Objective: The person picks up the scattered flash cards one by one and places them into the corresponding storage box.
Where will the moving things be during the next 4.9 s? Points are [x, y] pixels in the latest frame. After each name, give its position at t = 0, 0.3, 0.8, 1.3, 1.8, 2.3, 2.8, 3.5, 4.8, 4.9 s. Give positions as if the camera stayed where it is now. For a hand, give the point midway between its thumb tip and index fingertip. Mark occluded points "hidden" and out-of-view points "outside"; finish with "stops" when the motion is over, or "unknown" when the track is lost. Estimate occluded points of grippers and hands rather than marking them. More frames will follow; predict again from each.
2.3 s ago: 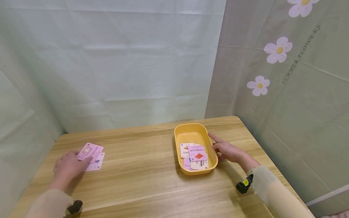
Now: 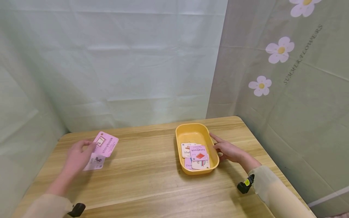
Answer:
pink storybook flash card: [105, 144] [110, 142] [118, 140] [126, 138] [137, 136] [146, 135] [155, 133] [169, 130] [194, 132] [194, 133]
left hand: [87, 144] [93, 142] [101, 140] [110, 138] [121, 135] [130, 134] [140, 132] [155, 128] [182, 128] [182, 129]

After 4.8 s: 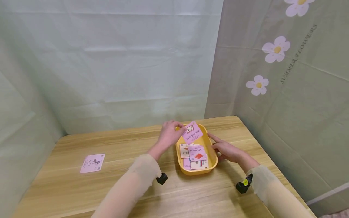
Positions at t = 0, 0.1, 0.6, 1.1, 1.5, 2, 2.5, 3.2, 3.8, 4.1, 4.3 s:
pink storybook flash card: [191, 132] [192, 133] [192, 136] [193, 141] [193, 143] [193, 142] [192, 146] stops
left hand: [180, 129] [180, 129] [181, 132] [183, 135] [183, 136] [183, 135] [183, 131] [185, 128] [182, 127] [177, 128] [173, 128]

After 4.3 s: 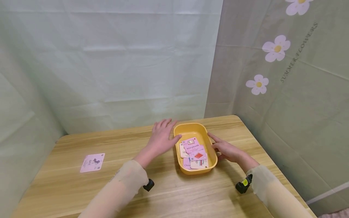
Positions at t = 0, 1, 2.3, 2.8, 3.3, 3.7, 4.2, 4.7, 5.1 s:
left hand: [173, 128] [143, 134] [96, 144] [84, 158] [84, 163] stops

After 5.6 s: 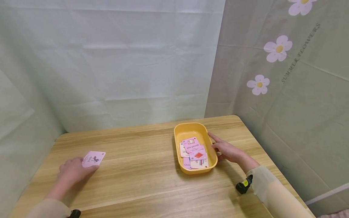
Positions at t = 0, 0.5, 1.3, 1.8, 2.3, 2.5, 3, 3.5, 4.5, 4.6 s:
pale pink ant flash card: [93, 159] [94, 159] [93, 161] [96, 158] [99, 153] [100, 148] [103, 143] [113, 140] [132, 136] [135, 136]
left hand: [83, 163] [82, 163] [74, 158] [77, 156] [80, 150] [81, 147] [85, 142] [97, 140] [118, 136] [120, 135]

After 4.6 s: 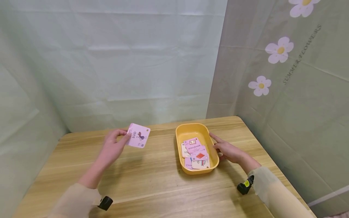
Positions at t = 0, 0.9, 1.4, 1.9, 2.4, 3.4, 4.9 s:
pale pink ant flash card: [138, 136] [154, 129] [163, 128] [172, 128] [184, 128] [195, 131] [198, 142]
left hand: [123, 135] [139, 129] [149, 127] [159, 127] [170, 127] [183, 128] [189, 135]

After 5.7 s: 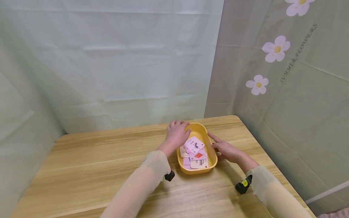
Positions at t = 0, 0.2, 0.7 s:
left hand: [184, 126] [183, 124] [170, 125]

